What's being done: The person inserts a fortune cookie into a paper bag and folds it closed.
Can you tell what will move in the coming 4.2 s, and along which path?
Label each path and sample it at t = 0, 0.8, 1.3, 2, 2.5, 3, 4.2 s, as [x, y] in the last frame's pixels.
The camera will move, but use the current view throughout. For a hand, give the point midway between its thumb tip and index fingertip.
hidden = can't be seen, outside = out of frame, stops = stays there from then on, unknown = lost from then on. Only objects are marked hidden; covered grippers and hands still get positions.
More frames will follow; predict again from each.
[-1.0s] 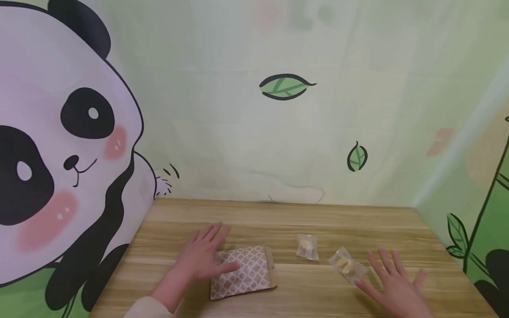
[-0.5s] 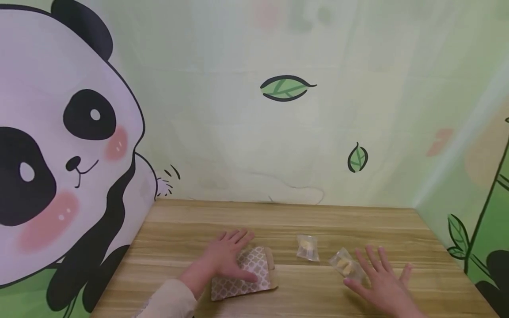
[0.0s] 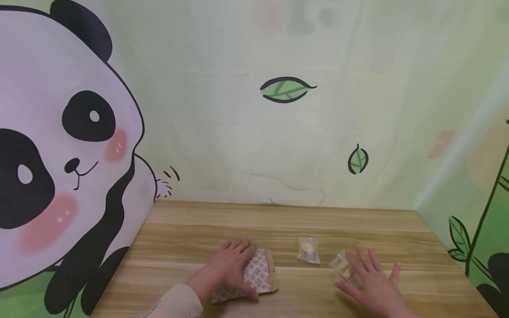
patterned paper bag: [250, 274] [253, 274] [255, 277] [256, 279] [257, 278] stops
fortune cookie in clear wrapper: [309, 250] [309, 250] [309, 250] [305, 249] [306, 252] [303, 255] [296, 257]
left hand: [254, 259] [257, 262] [259, 266] [260, 267] [261, 267] [261, 267] [265, 264]
right hand: [332, 258] [321, 255] [312, 237] [305, 231] [302, 235] [297, 240] [292, 243]

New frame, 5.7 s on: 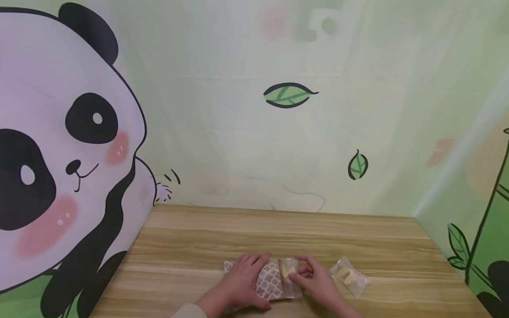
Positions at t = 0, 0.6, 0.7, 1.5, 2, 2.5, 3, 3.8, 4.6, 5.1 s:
patterned paper bag: [262, 282] [263, 281] [263, 282] [267, 281] [268, 280] [270, 281] [271, 280] [272, 277] [274, 281] [274, 285]
left hand: [267, 268] [268, 270] [268, 270] [272, 268] [273, 268] [275, 267] [277, 265] [275, 263] [277, 268] [278, 272]
right hand: [286, 257] [287, 262] [287, 264] [284, 267] [287, 262] [287, 262] [290, 265] [289, 260] [330, 255] [341, 258]

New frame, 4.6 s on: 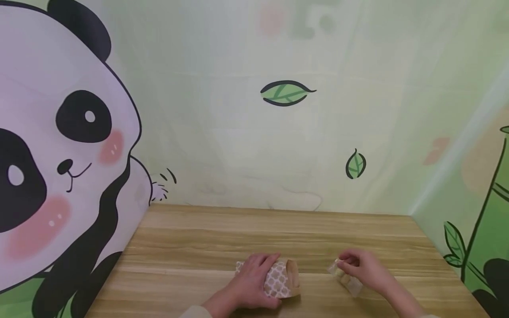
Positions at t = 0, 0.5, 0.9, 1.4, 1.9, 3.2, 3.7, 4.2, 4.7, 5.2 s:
fortune cookie in clear wrapper: [347, 276] [346, 275] [344, 276] [341, 280] [322, 277] [298, 277] [298, 281] [298, 283] stops
right hand: [327, 254] [339, 257] [335, 264] [331, 268] [316, 264] [292, 265] [292, 268] [291, 270] stops

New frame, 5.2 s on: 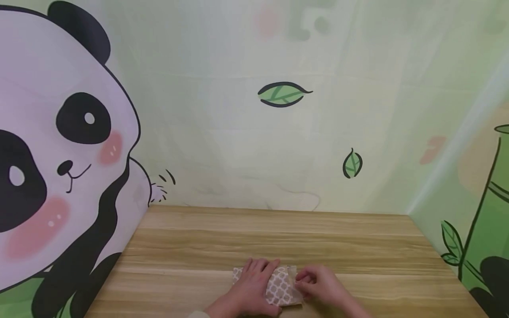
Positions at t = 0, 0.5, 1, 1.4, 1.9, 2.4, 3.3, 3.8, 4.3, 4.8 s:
patterned paper bag: [271, 287] [272, 287] [272, 287] [272, 287] [272, 288] [273, 288] [279, 281] [282, 278] [289, 276] [293, 275]
left hand: [274, 274] [275, 274] [276, 274] [276, 275] [278, 275] [278, 275] [281, 267] [282, 263] [275, 245] [274, 242]
right hand: [290, 274] [293, 265] [289, 265] [290, 262] [287, 263] [289, 260] [298, 265] [296, 261] [296, 241] [290, 236]

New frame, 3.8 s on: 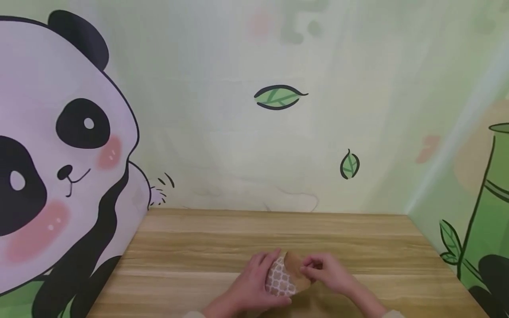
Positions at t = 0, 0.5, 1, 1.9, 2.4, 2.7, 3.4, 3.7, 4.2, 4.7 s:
patterned paper bag: [281, 279] [287, 276] [291, 276] [287, 286] stops
left hand: [280, 263] [274, 246] [272, 243] [272, 248] [272, 249] [269, 249] [265, 253] [266, 251] [266, 253] [268, 245]
right hand: [294, 262] [294, 242] [288, 236] [303, 248] [299, 257] stops

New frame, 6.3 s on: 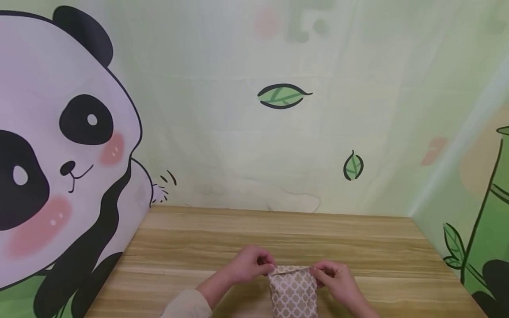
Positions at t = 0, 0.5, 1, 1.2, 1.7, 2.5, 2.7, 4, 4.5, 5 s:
left hand: [270, 260] [272, 259] [272, 259] [273, 259] [276, 262] [276, 262] [276, 262] [273, 265] [278, 266] [282, 273]
right hand: [304, 262] [295, 252] [284, 257] [284, 259] [283, 263] [290, 265] [290, 268] [297, 273] stops

